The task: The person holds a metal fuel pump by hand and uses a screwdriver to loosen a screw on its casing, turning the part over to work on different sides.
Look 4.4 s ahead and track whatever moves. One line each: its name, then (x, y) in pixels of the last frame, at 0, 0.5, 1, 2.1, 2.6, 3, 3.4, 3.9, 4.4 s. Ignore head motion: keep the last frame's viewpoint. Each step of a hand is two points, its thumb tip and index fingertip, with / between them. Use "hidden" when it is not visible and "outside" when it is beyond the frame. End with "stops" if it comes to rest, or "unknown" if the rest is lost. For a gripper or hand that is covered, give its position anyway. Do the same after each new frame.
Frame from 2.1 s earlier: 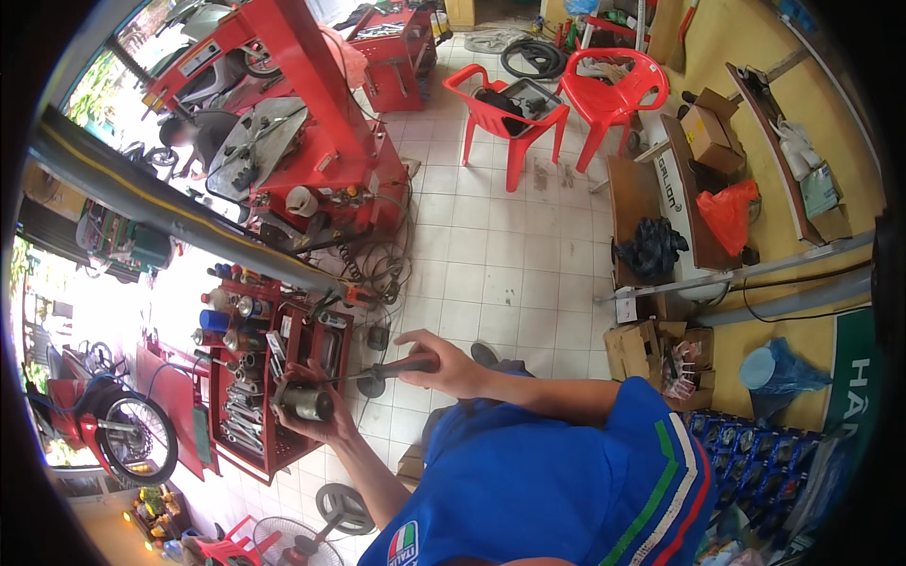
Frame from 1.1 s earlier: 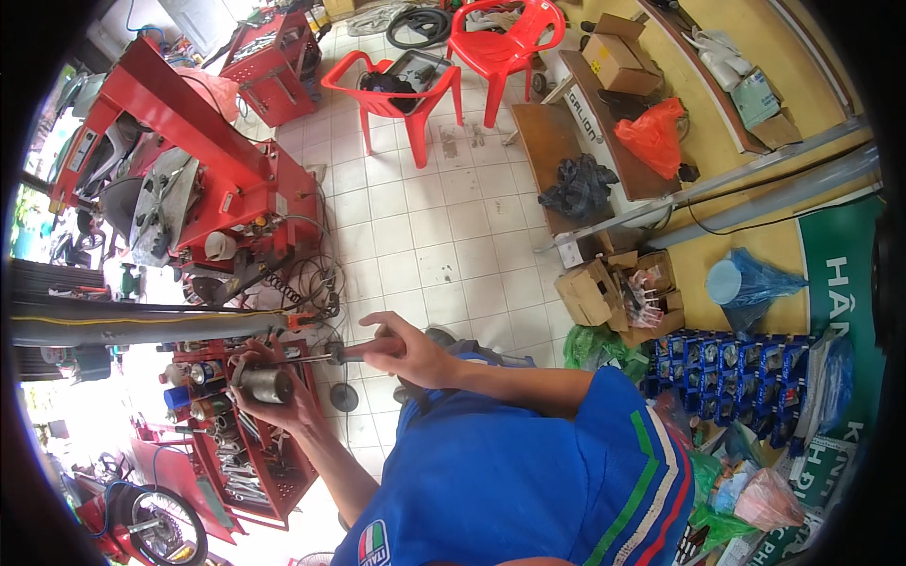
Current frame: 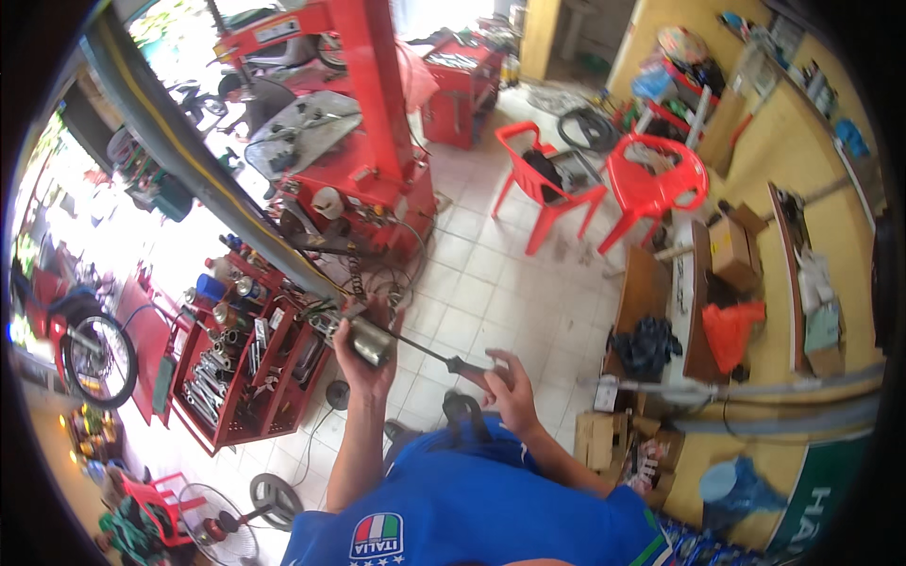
cylindrical metal fuel pump: (365, 340) (346, 351) (319, 359) (333, 365) (332, 365) (333, 365) (337, 365) (324, 375) (322, 379)
red-handled screwdriver: (454, 365) (436, 363) (437, 351) (417, 369) (410, 369) (411, 372) (417, 364) (399, 374) (392, 381)
left hand: (343, 324)/(352, 300) (322, 338)/(331, 316) (291, 344)/(300, 330) (313, 345)/(315, 331) (313, 344)/(315, 337) (312, 345)/(315, 338) (315, 346)/(313, 337) (305, 359)/(309, 351) (305, 361)/(295, 351)
right hand: (493, 369)/(484, 356) (464, 368)/(459, 357) (481, 351)/(464, 353) (453, 381)/(447, 364) (440, 385)/(438, 365) (444, 396)/(446, 365) (452, 375)/(451, 358) (447, 389)/(448, 368) (442, 395)/(442, 370)

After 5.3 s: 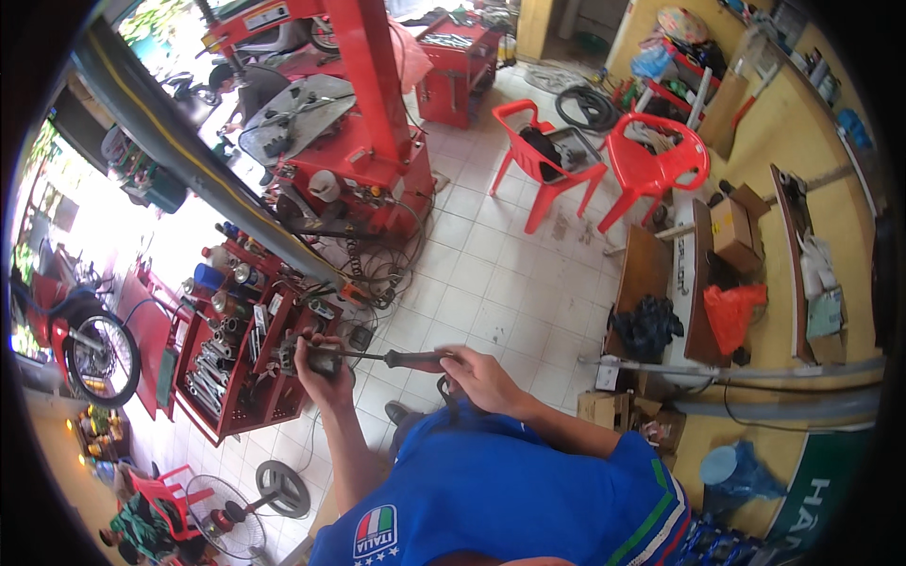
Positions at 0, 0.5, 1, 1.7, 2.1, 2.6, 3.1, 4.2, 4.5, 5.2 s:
right hand: (444, 365)/(441, 358) (440, 374)/(443, 365) (440, 372)/(441, 371) (435, 378)/(433, 355) (434, 372)/(433, 374) (432, 371)/(430, 358) (434, 366)/(433, 359) (430, 371)/(433, 365) (434, 369)/(434, 355) (432, 379)/(435, 360)

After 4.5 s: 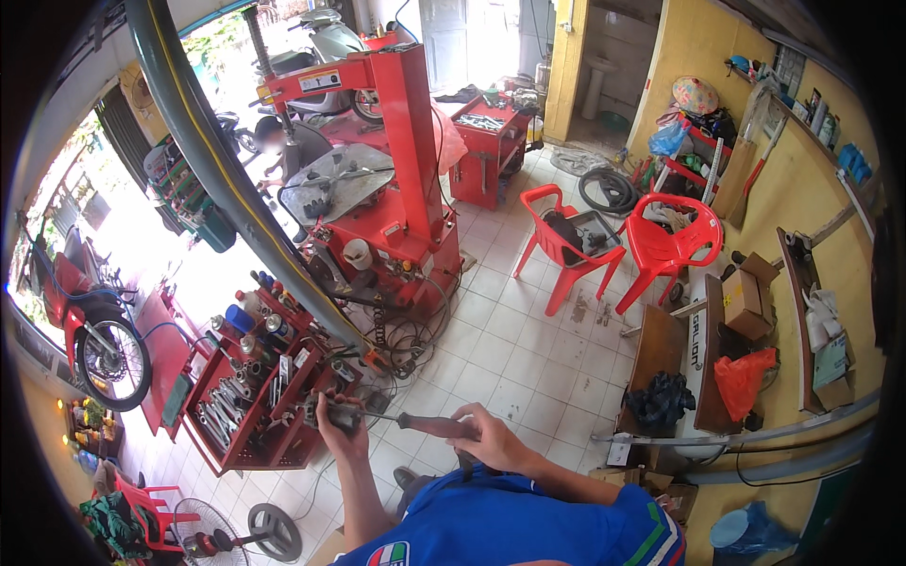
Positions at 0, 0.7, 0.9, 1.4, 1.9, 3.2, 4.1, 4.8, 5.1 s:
right hand: (453, 432)/(454, 420) (450, 441)/(453, 425) (447, 439)/(448, 421) (448, 428)/(446, 430) (447, 431)/(444, 432) (444, 436)/(440, 432) (444, 426)/(439, 443) (445, 432)/(447, 435) (445, 426)/(444, 435)

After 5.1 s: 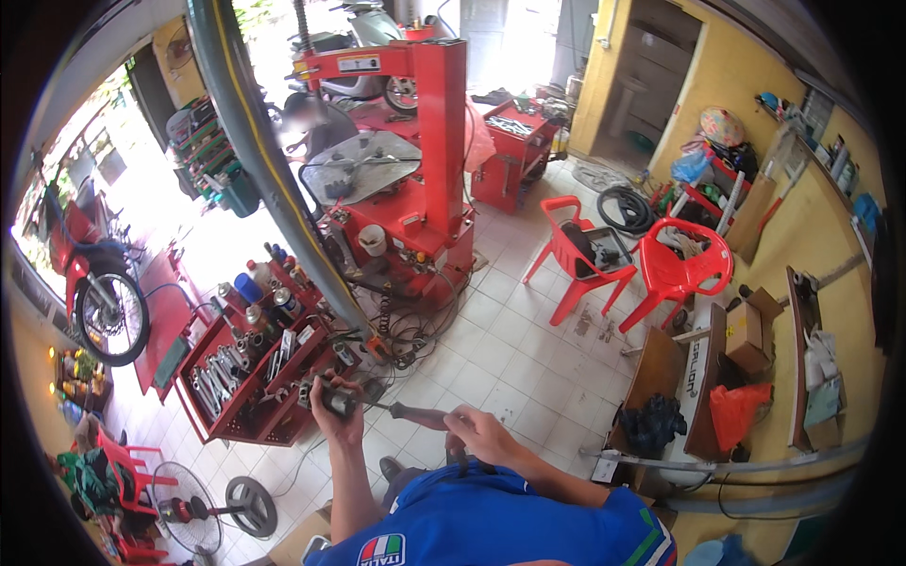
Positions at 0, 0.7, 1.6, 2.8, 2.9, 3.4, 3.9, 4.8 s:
cylindrical metal fuel pump: (333, 402) (327, 402) (326, 403) (323, 400) (317, 400) (318, 400) (306, 405) (260, 434)
red-handled screwdriver: (396, 410) (390, 417) (390, 416) (398, 424) (407, 418) (414, 423) (399, 425) (341, 450)
left hand: (314, 380)/(314, 370) (312, 382)/(312, 373) (310, 382)/(311, 374) (288, 390)/(305, 368) (277, 394)/(304, 365) (273, 398)/(310, 363) (262, 402)/(300, 363) (225, 435)/(250, 399)
right hand: (448, 418)/(444, 428) (437, 429)/(436, 430) (435, 443)/(439, 420) (431, 444)/(428, 430) (440, 436)/(433, 429) (448, 443)/(443, 435) (429, 451)/(431, 435) (368, 474)/(372, 457)

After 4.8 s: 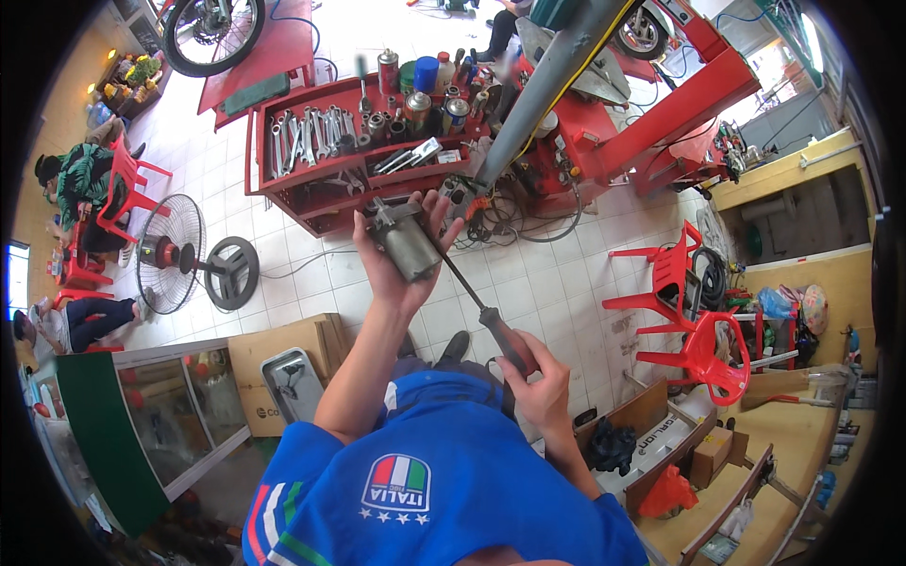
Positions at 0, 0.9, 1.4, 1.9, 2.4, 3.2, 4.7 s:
cylindrical metal fuel pump: (403, 241) (349, 239) (357, 232) (354, 237) (354, 241) (363, 234) (351, 235)
red-handled screwdriver: (487, 314) (443, 285) (452, 278) (442, 286) (443, 292) (460, 290) (436, 286)
left hand: (350, 215)/(420, 193) (301, 218)/(350, 192) (312, 210)/(361, 187) (307, 216)/(359, 190) (306, 219)/(358, 196) (320, 208)/(373, 186) (308, 217)/(357, 194)
right hand: (504, 357)/(517, 341) (482, 315)/(492, 305) (501, 307)/(491, 314) (492, 315)/(479, 326) (490, 322)/(472, 335) (509, 329)/(500, 315) (477, 321)/(475, 318)

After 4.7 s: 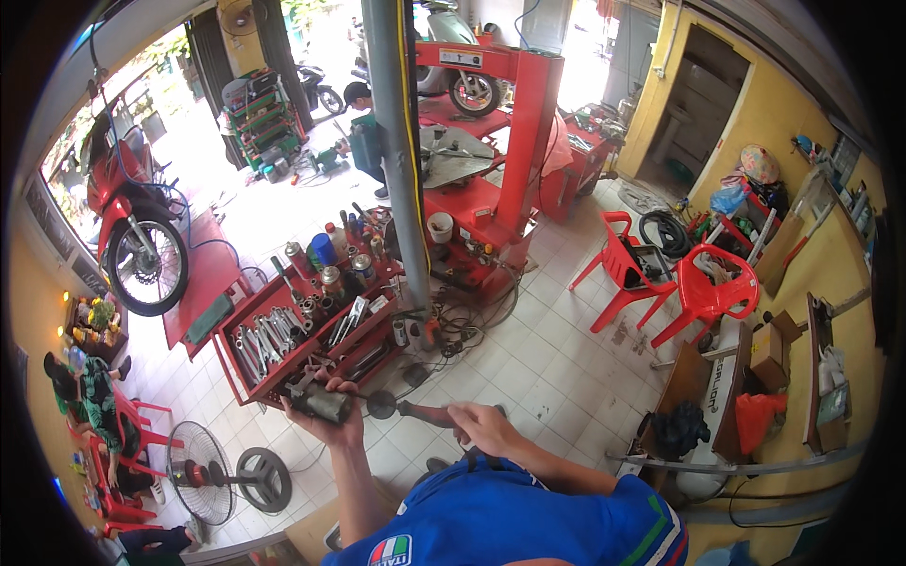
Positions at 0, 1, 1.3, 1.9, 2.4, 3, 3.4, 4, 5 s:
right hand: (449, 415)/(452, 415) (460, 408)/(455, 434) (457, 412)/(450, 417) (452, 423)/(450, 423) (457, 416)/(449, 424) (454, 413)/(446, 426) (452, 416)/(449, 424) (450, 422)/(445, 433) (449, 435)/(449, 423)

